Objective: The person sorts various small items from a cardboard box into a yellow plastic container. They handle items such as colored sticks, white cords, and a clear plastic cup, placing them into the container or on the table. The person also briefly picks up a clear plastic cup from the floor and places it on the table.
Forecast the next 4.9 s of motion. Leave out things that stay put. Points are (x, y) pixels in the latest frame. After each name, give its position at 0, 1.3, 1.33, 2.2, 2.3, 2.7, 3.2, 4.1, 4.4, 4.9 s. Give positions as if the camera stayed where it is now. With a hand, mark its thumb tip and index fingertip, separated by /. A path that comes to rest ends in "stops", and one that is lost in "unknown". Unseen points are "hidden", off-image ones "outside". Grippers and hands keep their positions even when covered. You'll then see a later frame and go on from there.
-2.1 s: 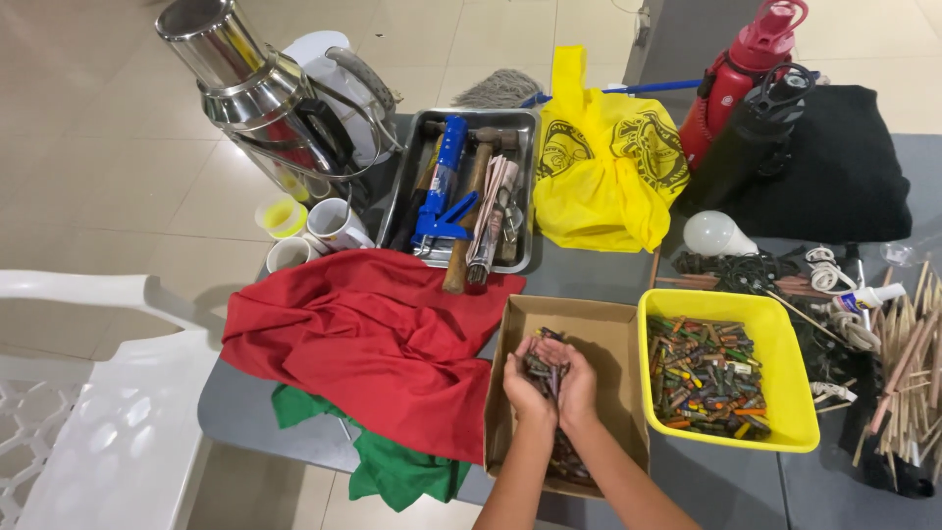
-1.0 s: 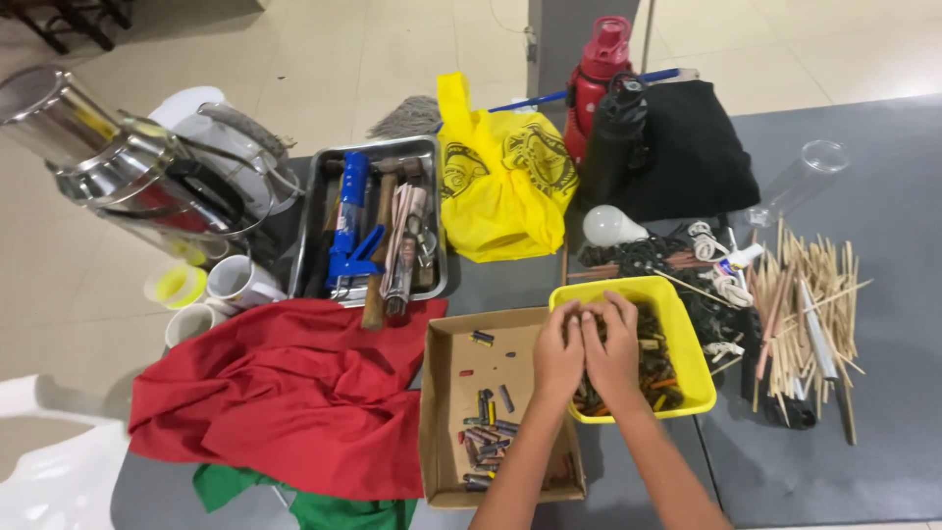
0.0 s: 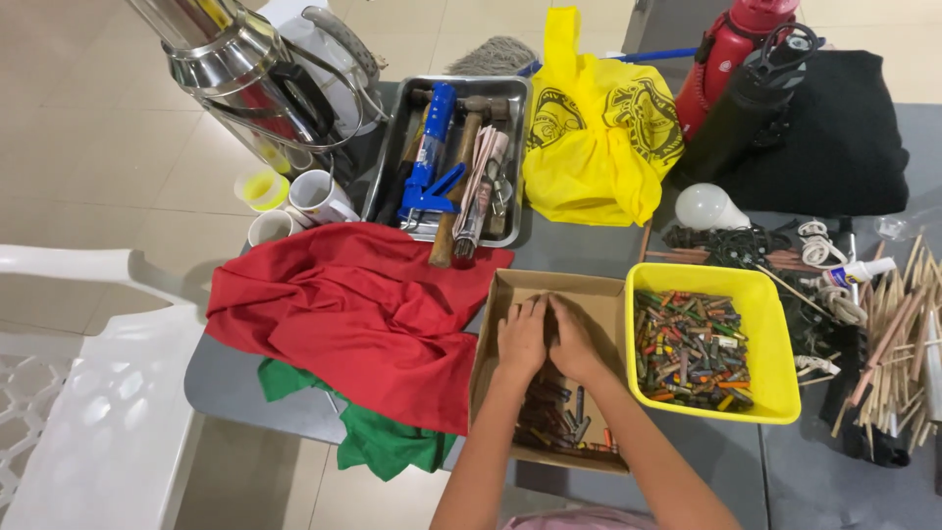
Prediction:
bunch of broken crayons: (551, 415) (563, 392) (564, 392) (638, 352) (683, 346) (799, 345) (563, 411) (563, 411) (563, 411) (542, 392)
left hand: (538, 330)/(542, 291) (547, 358)/(558, 357) (546, 357)/(558, 356) (609, 330)/(620, 306) (664, 329)/(666, 295) (803, 320)/(800, 290) (639, 289)/(624, 258) (533, 335)/(533, 305) (526, 362)/(527, 322) (531, 393)/(517, 351)
right hand: (554, 336)/(553, 295) (568, 354)/(562, 356) (570, 354)/(564, 357) (653, 334)/(630, 311) (695, 327)/(672, 299) (822, 327)/(809, 300) (653, 300)/(646, 279) (575, 326)/(566, 295) (568, 341)/(552, 322) (550, 361)/(533, 351)

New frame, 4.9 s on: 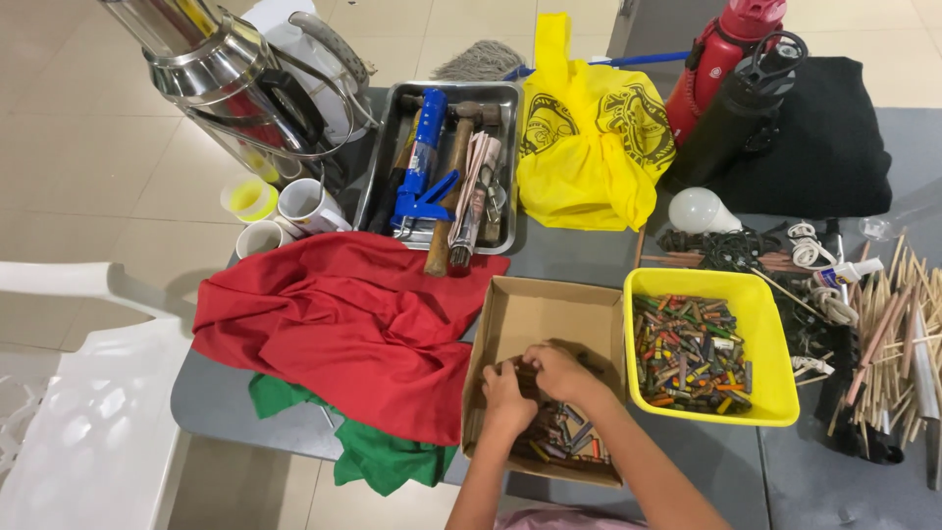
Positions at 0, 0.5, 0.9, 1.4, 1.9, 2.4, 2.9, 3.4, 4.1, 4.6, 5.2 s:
bunch of broken crayons: (542, 406) (536, 374) (558, 379) (559, 428) (554, 424) (546, 415) (560, 391) (568, 382) (740, 345) (740, 353) (547, 433)
left hand: (528, 405)/(512, 362) (509, 364)/(527, 351) (525, 350)/(555, 351) (542, 399)/(533, 378) (540, 425)/(527, 395) (530, 388)/(536, 379) (542, 364)/(557, 363) (550, 366)/(557, 357) (772, 342)/(775, 322) (732, 321)/(741, 300) (564, 342)/(566, 303)
right hand: (546, 370)/(528, 361) (546, 353)/(534, 356) (565, 340)/(555, 343) (566, 372)/(568, 371) (547, 400)/(554, 401) (547, 384)/(549, 390) (566, 360)/(553, 365) (572, 362)/(557, 364) (770, 333)/(743, 334) (809, 322)/(762, 314) (585, 340)/(574, 325)

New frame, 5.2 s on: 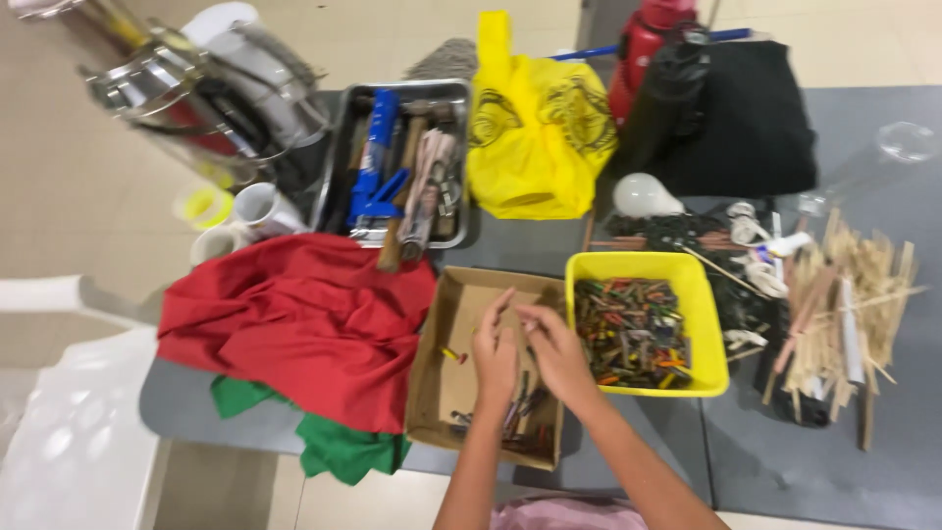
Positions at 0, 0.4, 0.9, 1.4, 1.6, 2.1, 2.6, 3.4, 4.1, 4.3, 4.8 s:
bunch of broken crayons: (508, 420) (508, 420) (508, 420) (495, 408) (493, 396) (492, 376) (496, 372) (583, 348) (639, 351) (504, 428) (504, 428)
left hand: (508, 329)/(511, 292) (458, 373)/(446, 343) (470, 404)/(459, 363) (479, 403)/(468, 375) (487, 396)/(472, 375) (467, 359)/(479, 360) (472, 352)/(482, 354) (552, 326)/(585, 324) (629, 314)/(663, 299) (574, 322)/(602, 302) (464, 372)/(460, 349)
right hand: (530, 328)/(521, 313) (471, 356)/(453, 332) (504, 360)/(505, 343) (484, 379)/(488, 377) (486, 369)/(488, 370) (504, 354)/(491, 362) (510, 367)/(494, 366) (629, 328)/(595, 306) (709, 331)/(687, 308) (637, 329)/(613, 317) (479, 375)/(465, 346)

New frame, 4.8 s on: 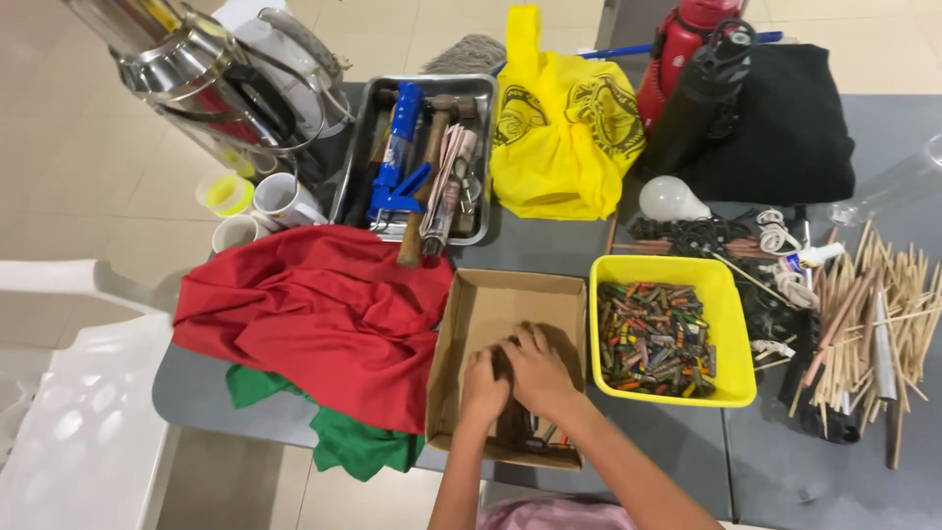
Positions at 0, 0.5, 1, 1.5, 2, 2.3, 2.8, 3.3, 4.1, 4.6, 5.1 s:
bunch of broken crayons: (533, 427) (534, 420) (542, 422) (515, 376) (538, 368) (570, 364) (690, 339) (670, 331) stops
left hand: (500, 369)/(496, 346) (532, 433)/(517, 384) (526, 413)/(523, 391) (483, 358)/(502, 354) (487, 336)/(500, 336) (525, 334)/(541, 334) (650, 308)/(667, 291) (636, 306)/(642, 282) (514, 319)/(509, 300) (504, 384)/(502, 352) (497, 379)/(495, 369)
right hand: (518, 372)/(502, 342) (531, 394)/(531, 383) (527, 392)/(532, 393) (534, 355)/(523, 357) (561, 347)/(546, 341) (601, 343)/(587, 336) (722, 318)/(705, 304) (684, 314)/(667, 306) (542, 359)/(529, 320) (544, 413)/(540, 386) (544, 413)/(532, 386)

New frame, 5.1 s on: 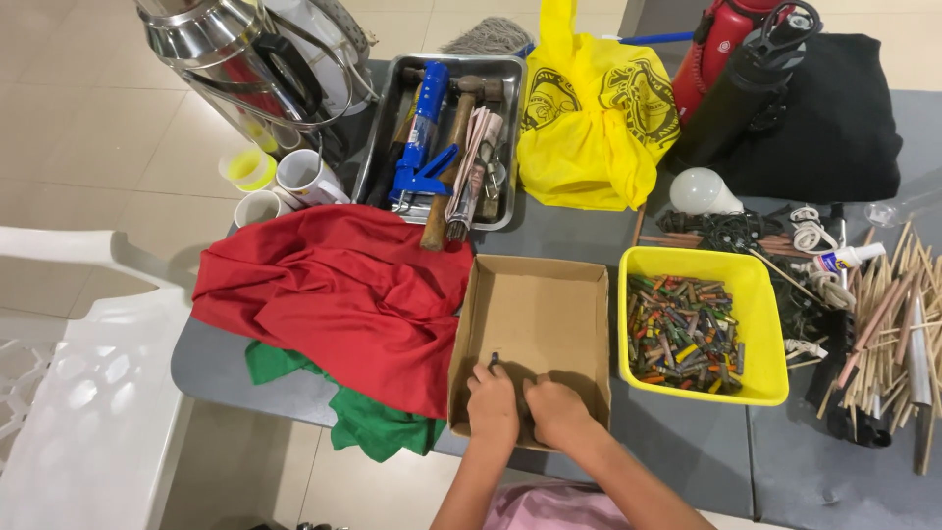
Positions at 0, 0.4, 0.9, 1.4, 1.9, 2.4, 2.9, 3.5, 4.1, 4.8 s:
left hand: (496, 387)/(493, 376) (511, 383)/(491, 350) (520, 368)/(493, 343) (503, 373)/(499, 348) (515, 369)/(505, 358) (604, 345)/(601, 333) (680, 346)/(680, 320) (527, 382)/(520, 360) (522, 400)/(519, 372) (526, 396)/(527, 377)
right hand: (546, 422)/(534, 395) (539, 428)/(530, 395) (548, 419)/(538, 390) (546, 431)/(541, 417) (555, 419)/(554, 407) (615, 360)/(625, 352) (723, 349)/(734, 308) (557, 424)/(552, 409) (560, 430)/(543, 413) (558, 405)/(556, 400)

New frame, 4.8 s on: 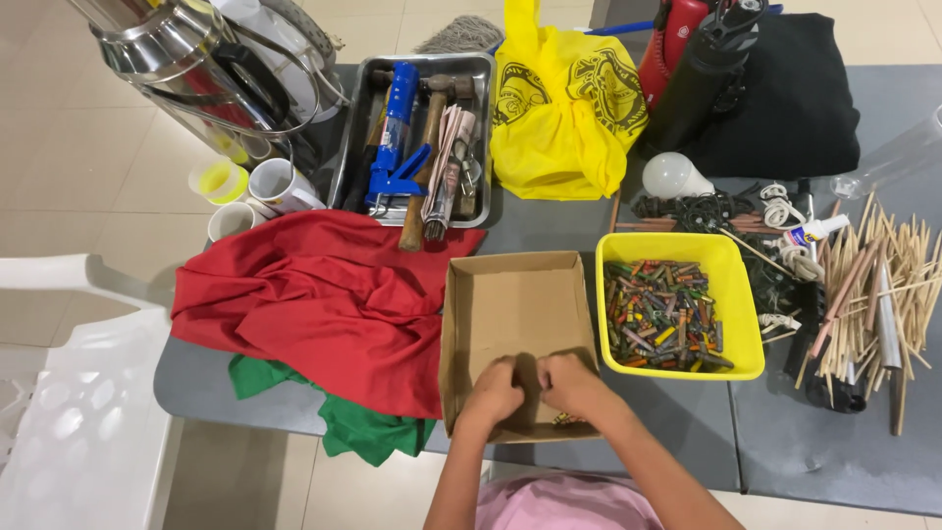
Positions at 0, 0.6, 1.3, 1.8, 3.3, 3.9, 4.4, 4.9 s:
brown cardboard box: (521, 346) (516, 357) (521, 362) (521, 362) (521, 362) (503, 361) (504, 357) (511, 358)
left hand: (514, 383)/(515, 364) (579, 405)/(564, 396) (546, 396)/(548, 392) (537, 401)/(530, 388) (558, 337)/(560, 327) (522, 403)/(531, 353) (525, 402)/(537, 350) (550, 408)/(541, 345)
right hand: (547, 390)/(545, 385) (563, 369)/(554, 365) (565, 365)/(557, 361) (572, 369)/(562, 363) (570, 396)/(563, 383) (564, 406)/(552, 376) (558, 413)/(539, 388) (549, 403)/(544, 379)

